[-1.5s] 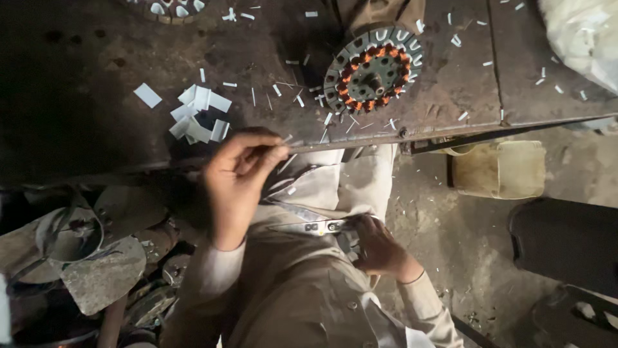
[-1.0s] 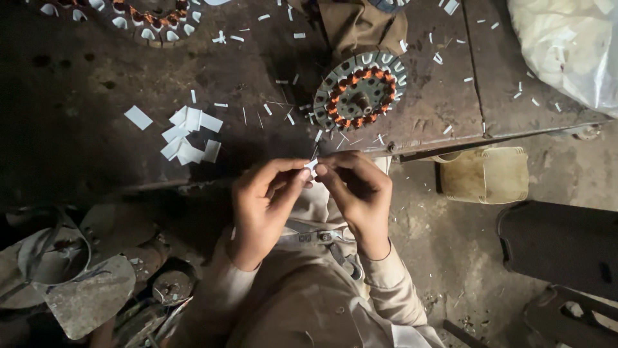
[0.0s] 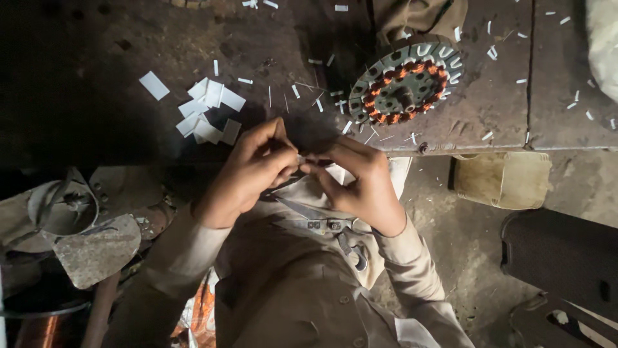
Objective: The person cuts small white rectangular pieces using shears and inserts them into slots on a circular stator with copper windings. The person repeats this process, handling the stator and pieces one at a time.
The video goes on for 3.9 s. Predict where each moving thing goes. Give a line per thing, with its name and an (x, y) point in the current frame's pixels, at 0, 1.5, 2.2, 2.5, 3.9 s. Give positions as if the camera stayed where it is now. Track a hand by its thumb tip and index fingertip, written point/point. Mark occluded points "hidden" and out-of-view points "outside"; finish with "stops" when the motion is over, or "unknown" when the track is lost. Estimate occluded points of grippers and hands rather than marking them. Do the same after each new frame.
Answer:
small white rectangular piece: (300, 159) (304, 139) hidden hidden hidden
small white rectangular piece: (209, 132) (209, 132) (209, 132) (209, 132) (194, 129)
left hand: (297, 153)/(285, 153) (294, 144)/(299, 129) (373, 63)/(378, 45) (372, 76)/(373, 41) (206, 128)/(194, 113)
right hand: (308, 170)/(312, 153) (314, 148)/(313, 135) (404, 80)/(418, 51) (407, 62)/(412, 38) (347, 261)/(347, 234)

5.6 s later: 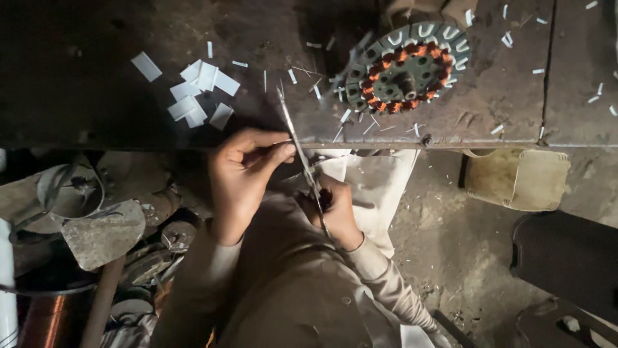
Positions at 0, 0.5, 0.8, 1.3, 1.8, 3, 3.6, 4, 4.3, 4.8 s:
large metal shears: (309, 176) (309, 178) (311, 179) (339, 225) (339, 225) (359, 231) (341, 218) (340, 212) (341, 207) (491, 85)
small white rectangular piece: (291, 143) (292, 146) (293, 140) (318, 159) (324, 154) (287, 152) (317, 135) (327, 138) (330, 135) (345, 115)
left hand: (288, 151)/(285, 141) (287, 152)/(285, 141) (286, 148)/(281, 138) (313, 167)/(315, 156) (317, 165)/(316, 153) (282, 157)/(285, 142) (311, 145)/(308, 127) (327, 151)/(323, 127) (324, 142)/(320, 120) (339, 122)/(340, 106)
right hand: (296, 195)/(311, 195) (289, 201)/(304, 184) (299, 201)/(319, 199) (347, 226)/(349, 200) (347, 183)/(351, 171) (372, 258)/(365, 226) (348, 272)/(336, 223) (317, 243)/(339, 236) (322, 239)/(342, 237) (477, 123)/(494, 123)

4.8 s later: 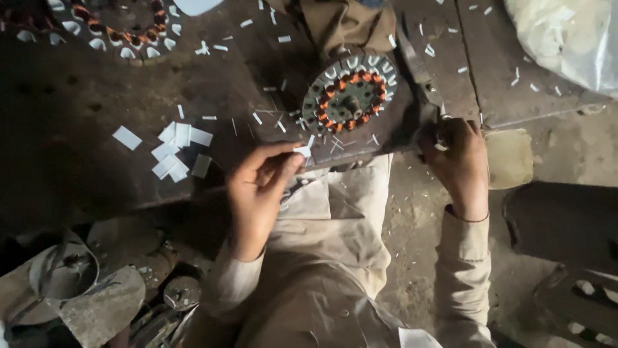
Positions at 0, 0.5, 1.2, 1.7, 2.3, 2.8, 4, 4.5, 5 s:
large metal shears: (425, 97) (414, 88) stops
circular stator with copper windings: (349, 94) (349, 94) (349, 94) (349, 94) (349, 94) (349, 94) (352, 98) (337, 94) (330, 92)
small white rectangular piece: (302, 152) (297, 159) (262, 173) (256, 159) hidden hidden hidden hidden hidden
left hand: (298, 160)/(295, 146) (290, 165)/(289, 158) (257, 171)/(246, 176) (246, 164)/(247, 153) (249, 166)/(248, 152) (251, 164)/(246, 158) (302, 114)/(305, 86) (326, 100)/(307, 73) (324, 87)/(312, 72)
right hand: (424, 130)/(438, 127) (307, 168)/(306, 155) (269, 185)/(275, 167) (269, 166)/(260, 156) (270, 167)/(264, 158) (268, 165)/(262, 156) (329, 101)/(331, 91) (342, 93)/(357, 56) (335, 77)/(349, 52)

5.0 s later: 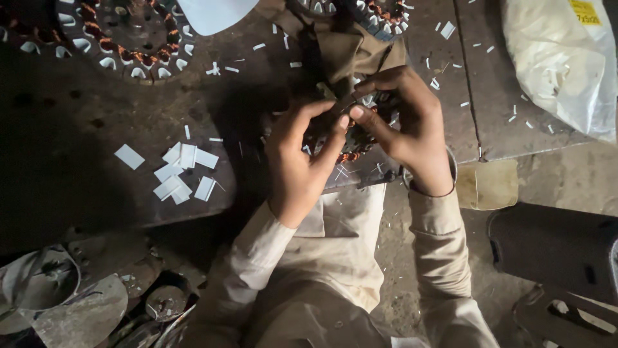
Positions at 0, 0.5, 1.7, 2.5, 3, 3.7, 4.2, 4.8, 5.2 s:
large metal shears: (406, 176) (406, 176) (427, 203) (293, 246) (288, 240) (295, 234) (296, 232) (298, 239) (296, 242)
circular stator with copper windings: (346, 124) (377, 113) (382, 117) stops
small white rectangular piece: (205, 189) (205, 189) (281, 221) (279, 205) (280, 205) (278, 202) (276, 206) (269, 204) (269, 193)
left hand: (343, 122)/(332, 107) (323, 138)/(315, 111) (285, 229)/(281, 220) (282, 214)/(279, 201) (282, 211)/(279, 200) (281, 210)/(276, 197) (279, 214)/(276, 202) (280, 217)/(270, 196) (280, 202)/(276, 190)
right hand: (353, 112)/(369, 88) (402, 85)/(404, 76) (396, 233)/(400, 218) (291, 291)/(288, 249) (274, 281)/(275, 248) (280, 267)/(292, 253) (290, 260)/(295, 248) (285, 268)/(288, 244) (280, 273)/(284, 251)

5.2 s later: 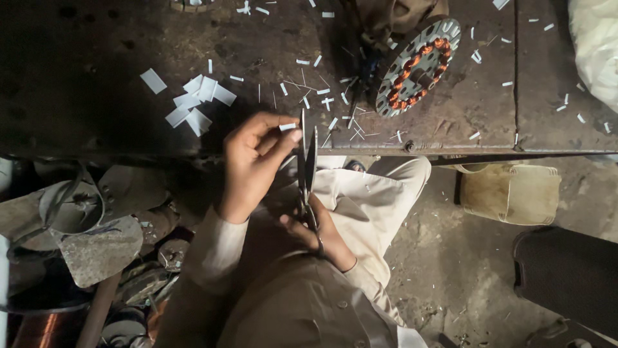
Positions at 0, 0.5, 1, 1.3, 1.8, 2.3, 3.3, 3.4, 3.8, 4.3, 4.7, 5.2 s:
large metal shears: (306, 195) (304, 200) (303, 201) (301, 199) (301, 199) (304, 200) (311, 203) (313, 203) (309, 198) (305, 184) (307, 185) (331, 205)
small white rectangular piece: (288, 127) (297, 126) (302, 124) (301, 123) (301, 125) (307, 118) (304, 112) (301, 112) (300, 128) (295, 141) (295, 140) (266, 147)
left hand: (297, 136)/(295, 125) (295, 127)/(295, 120) (301, 125)/(298, 116) (298, 122)/(298, 114) (299, 125)/(301, 107) (303, 128)/(300, 110) (304, 118)/(305, 106) (303, 120)/(304, 108) (299, 129)/(293, 117) (293, 147)/(290, 135) (295, 147)/(293, 137) (264, 158)/(256, 143)
right hand: (285, 222)/(293, 204) (282, 223)/(295, 217) (282, 225)/(294, 217) (284, 223)/(286, 214) (289, 227)/(292, 216) (281, 223)/(291, 212) (298, 229)/(294, 212) (298, 230)/(299, 217) (291, 216)/(292, 198) (290, 207)/(302, 199) (294, 206)/(303, 206) (342, 230)/(350, 201)

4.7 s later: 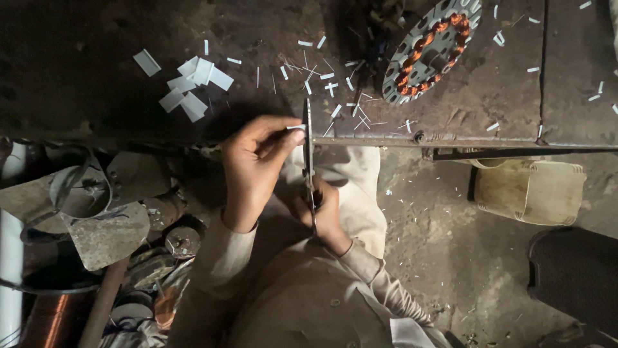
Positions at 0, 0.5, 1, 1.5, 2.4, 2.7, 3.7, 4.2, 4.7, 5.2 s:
large metal shears: (310, 176) (335, 197) (322, 198) stops
circular stator with copper windings: (432, 51) (432, 51) (432, 51) (432, 51) (432, 51) (432, 51) (432, 51) (432, 51) (427, 56) (415, 67)
small white rectangular piece: (296, 128) (264, 134) (364, 156) (358, 148) hidden hidden hidden (440, 44) hidden hidden
left hand: (296, 135)/(294, 124) (261, 146)/(253, 130) (352, 167)/(356, 154) (355, 158)/(347, 160) (279, 128)/(279, 116) (279, 127)/(279, 115) (280, 125)/(278, 115) (385, 76)/(389, 39) (432, 27)/outside (435, 23)/outside
right hand: (296, 197)/(305, 197) (346, 223)/(355, 193) (376, 169)/(380, 162) (371, 159)/(373, 147) (298, 130)/(298, 115) (294, 124)/(296, 114) (294, 127)/(297, 116) (435, 64)/(455, 54) (463, 26)/(478, 2) (457, 19)/outside

